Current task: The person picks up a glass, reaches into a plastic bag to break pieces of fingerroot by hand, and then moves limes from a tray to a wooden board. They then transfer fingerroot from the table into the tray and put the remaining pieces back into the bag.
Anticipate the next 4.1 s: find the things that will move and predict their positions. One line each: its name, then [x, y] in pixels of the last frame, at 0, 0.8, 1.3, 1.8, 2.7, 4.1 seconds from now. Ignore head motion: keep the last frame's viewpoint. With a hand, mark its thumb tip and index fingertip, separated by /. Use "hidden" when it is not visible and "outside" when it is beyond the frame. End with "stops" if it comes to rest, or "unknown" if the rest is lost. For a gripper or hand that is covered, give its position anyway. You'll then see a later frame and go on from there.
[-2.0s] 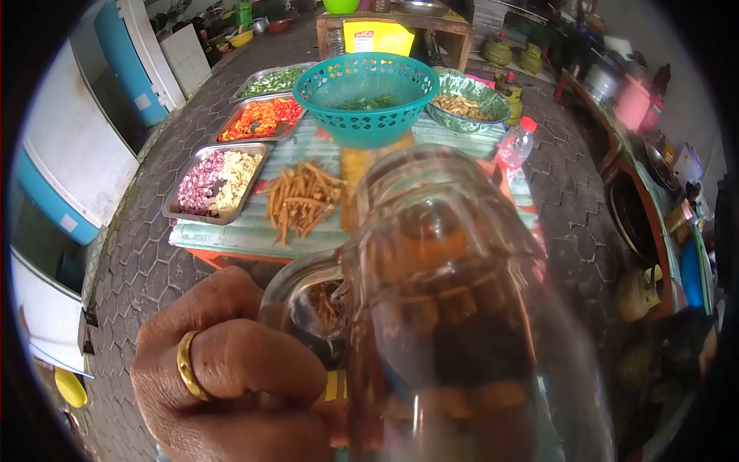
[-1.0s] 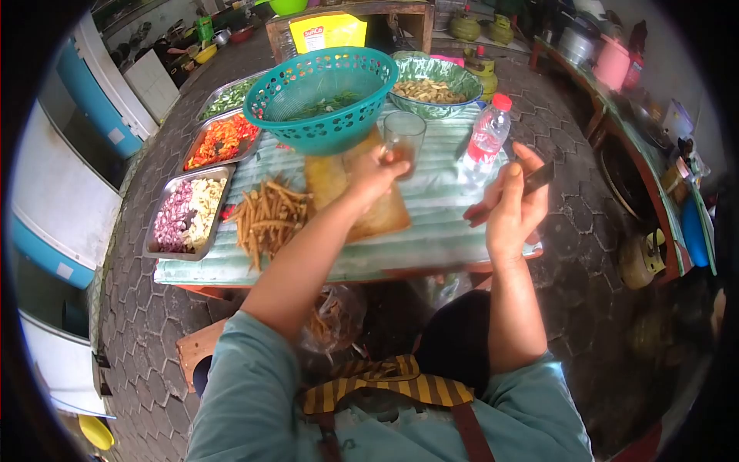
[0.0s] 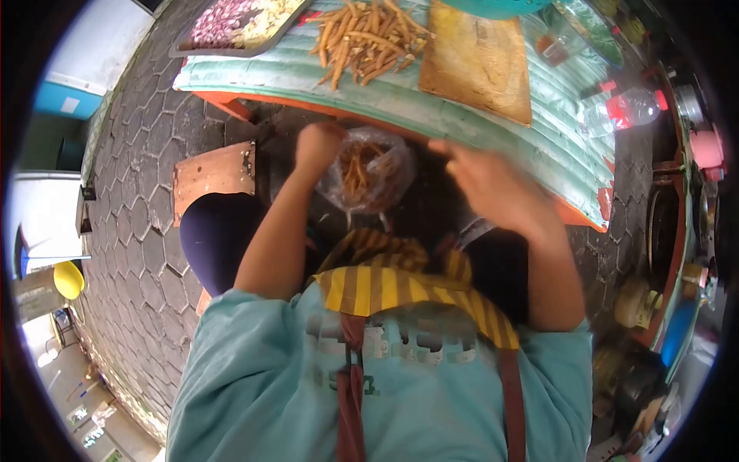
red-handled knife: hidden hidden [399, 200] [408, 195] [422, 187] hidden
clear plastic bag of fingerroot: [366, 171] [359, 170] [349, 166] stops
fingerroot cluster: hidden [361, 162] [341, 168] [343, 160] [337, 162] [339, 179]
left hand: [334, 133]/[339, 137] [360, 155]/[351, 153] [326, 152]/[337, 155] [350, 162]/[344, 160] [344, 167]/[332, 160] [339, 161]/[354, 173]
right hand: [453, 171]/[444, 153] [399, 182]/[400, 174] [349, 165]/[352, 166] [378, 150]/[375, 129] [363, 166]/[348, 141] [373, 159]/[368, 145]

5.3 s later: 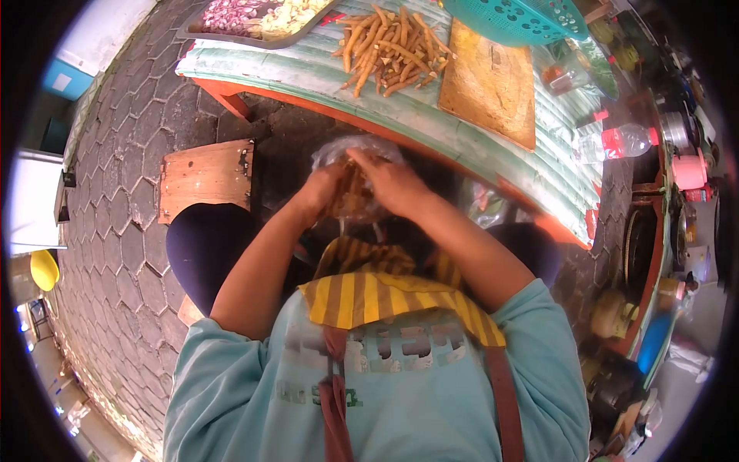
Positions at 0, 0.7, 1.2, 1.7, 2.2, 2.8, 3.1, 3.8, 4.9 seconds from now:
red-handled knife: hidden hidden hidden hidden hidden hidden hidden [432, 196] [388, 218]
fingerroot cluster: [348, 185] [349, 184] [349, 184] [346, 184] [345, 191] [343, 191] [347, 188] [347, 199] [336, 169]
left hand: [347, 166]/[363, 175] [345, 169]/[361, 181] [340, 164]/[352, 177] [340, 167]/[358, 180] [338, 164]/[352, 181] [351, 168]/[362, 180] [343, 164]/[364, 168] [350, 181]/[367, 193] [338, 153]/[329, 149]
right hand: [373, 176]/[353, 146] [383, 171]/[372, 147] [364, 183]/[352, 157] [377, 172]/[367, 151] [363, 180]/[353, 159] [382, 168]/[375, 144] [377, 173]/[365, 145] [380, 173]/[379, 163] [366, 185]/[366, 161]

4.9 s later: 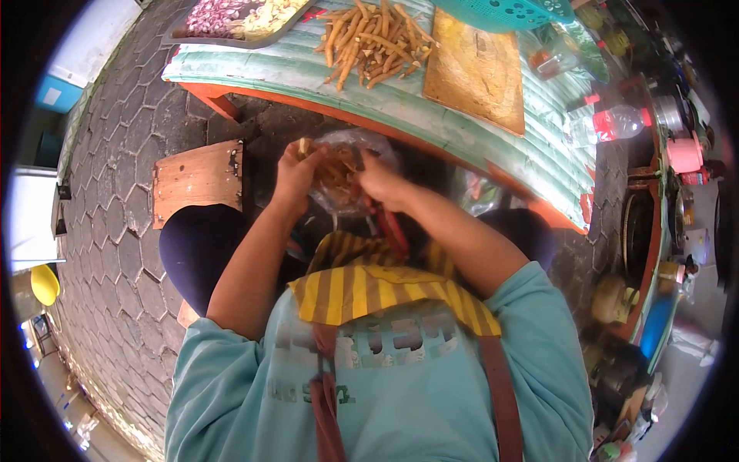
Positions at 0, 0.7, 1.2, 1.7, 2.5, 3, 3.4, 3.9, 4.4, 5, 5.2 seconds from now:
fingerroot cluster: [323, 164] [317, 159] [324, 160] [326, 159] [316, 156] [305, 149] [311, 144] [317, 143] [318, 147] [315, 137] [321, 135]
left hand: [325, 147]/[316, 145] [314, 145]/[303, 140] [318, 146]/[307, 139] [325, 150]/[314, 143] [298, 142]/[290, 139] [301, 151]/[302, 139] [309, 160]/[287, 140] [315, 153]/[291, 138] [321, 154]/[297, 140] [306, 150]/[291, 138] [291, 136]/[323, 122]
right hand: [354, 179]/[354, 154] [356, 177]/[356, 152] [353, 182]/[350, 160] [361, 174]/[355, 158] [354, 172]/[354, 149] [346, 168]/[348, 145] [341, 166]/[346, 139] [346, 168]/[345, 137] [349, 166]/[346, 142] [352, 163]/[353, 136] [341, 161]/[350, 137]

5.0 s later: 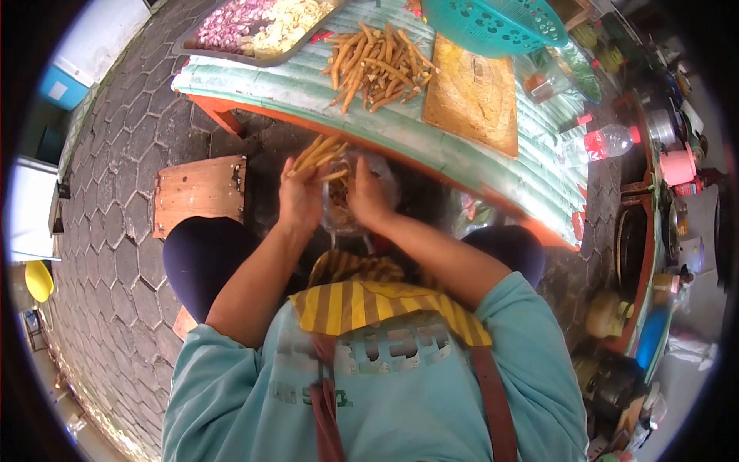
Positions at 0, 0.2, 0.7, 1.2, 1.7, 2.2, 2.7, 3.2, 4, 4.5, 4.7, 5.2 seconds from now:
clear plastic bag of fingerroot: [357, 192] [361, 196] [357, 200] [357, 200] [352, 198] [335, 200] [339, 204] [349, 202] [352, 202] [351, 200] [356, 206] [338, 204]
fingerroot cluster: [319, 157] [325, 155] [318, 164] [307, 156] [293, 151] [295, 151] [302, 163] [301, 178] [314, 188] [314, 195] [319, 187] [319, 171]
left hand: [310, 169]/[295, 157] [297, 155]/[328, 143] [310, 172]/[313, 152] [272, 159]/[309, 142] [274, 154]/[281, 154] [276, 149]/[278, 127] [277, 151]/[290, 130] [281, 153]/[291, 158] [304, 161]/[312, 163] [302, 160]/[315, 170] [303, 154]/[314, 163] [300, 151]/[307, 137]
right hand: [353, 184]/[355, 157] [343, 181]/[352, 158] [342, 184]/[345, 165] [349, 174]/[350, 164] [346, 178]/[346, 173] [345, 171]/[345, 160] [351, 173]/[357, 176] [375, 209]/[372, 202] [372, 228]/[364, 200] [371, 216]/[363, 199] [360, 208]/[346, 191] [365, 189]/[355, 162]

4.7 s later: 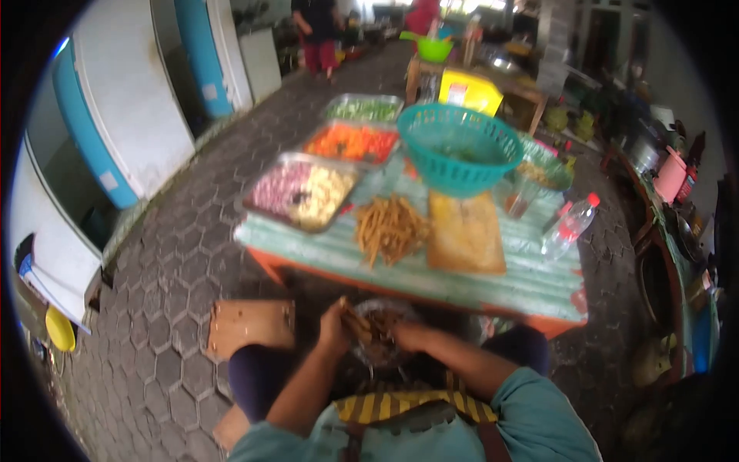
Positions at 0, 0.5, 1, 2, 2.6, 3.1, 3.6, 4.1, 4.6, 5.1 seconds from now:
red-handled knife: hidden hidden hidden hidden [441, 252] hidden hidden hidden hidden [414, 223]
clear plastic bag of fingerroot: [385, 333] [357, 320] stops
fingerroot cluster: [357, 322] [356, 311] [369, 326] [371, 330] [370, 318] [372, 300] [397, 305] [399, 314] [390, 304] [361, 288]
left hand: [344, 299]/[352, 305] [341, 297]/[346, 287] [364, 306]/[377, 301] [376, 323]/[384, 321] [370, 302]/[377, 290] [361, 275]/[365, 276] [391, 281]/[401, 277] [402, 293]/[412, 291] [389, 286]/[401, 277] [348, 266]/[356, 248]
right hand: [389, 338]/[377, 326] [390, 321]/[381, 303] [393, 319]/[377, 295] [395, 317]/[387, 303] [407, 227]/[410, 222] [415, 309]/[406, 279] [415, 311]/[410, 276] [414, 307]/[405, 279] [402, 272]/[402, 260] [414, 229]/[410, 209]

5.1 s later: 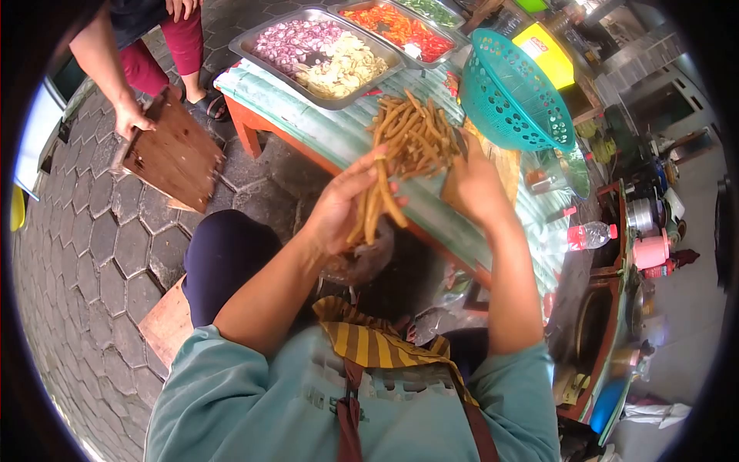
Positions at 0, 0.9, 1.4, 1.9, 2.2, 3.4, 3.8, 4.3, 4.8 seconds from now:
red-handled knife: [462, 150] hidden hidden [420, 213] [471, 180] [422, 229] [437, 235] [447, 257] [438, 266]
fingerroot cluster: [376, 202] [414, 239] [408, 230] [391, 215] [373, 209] [399, 246] [412, 252] [407, 261] [373, 259]
left hand: [375, 168]/[386, 148] [428, 225]/[435, 213] [414, 234]/[415, 236] [401, 218]/[407, 215] [379, 188]/[395, 179] [415, 216]/[423, 210] [429, 223]/[427, 206] [434, 231]/[433, 210] [416, 233]/[426, 229]
right hand: [460, 156]/[463, 132] [435, 245]/[437, 209] [418, 237]/[424, 205] [416, 204]/[414, 187] [452, 146]/[455, 131] [418, 239]/[427, 198] [430, 241]/[437, 209] [437, 228]/[441, 212] [418, 257]/[409, 264]

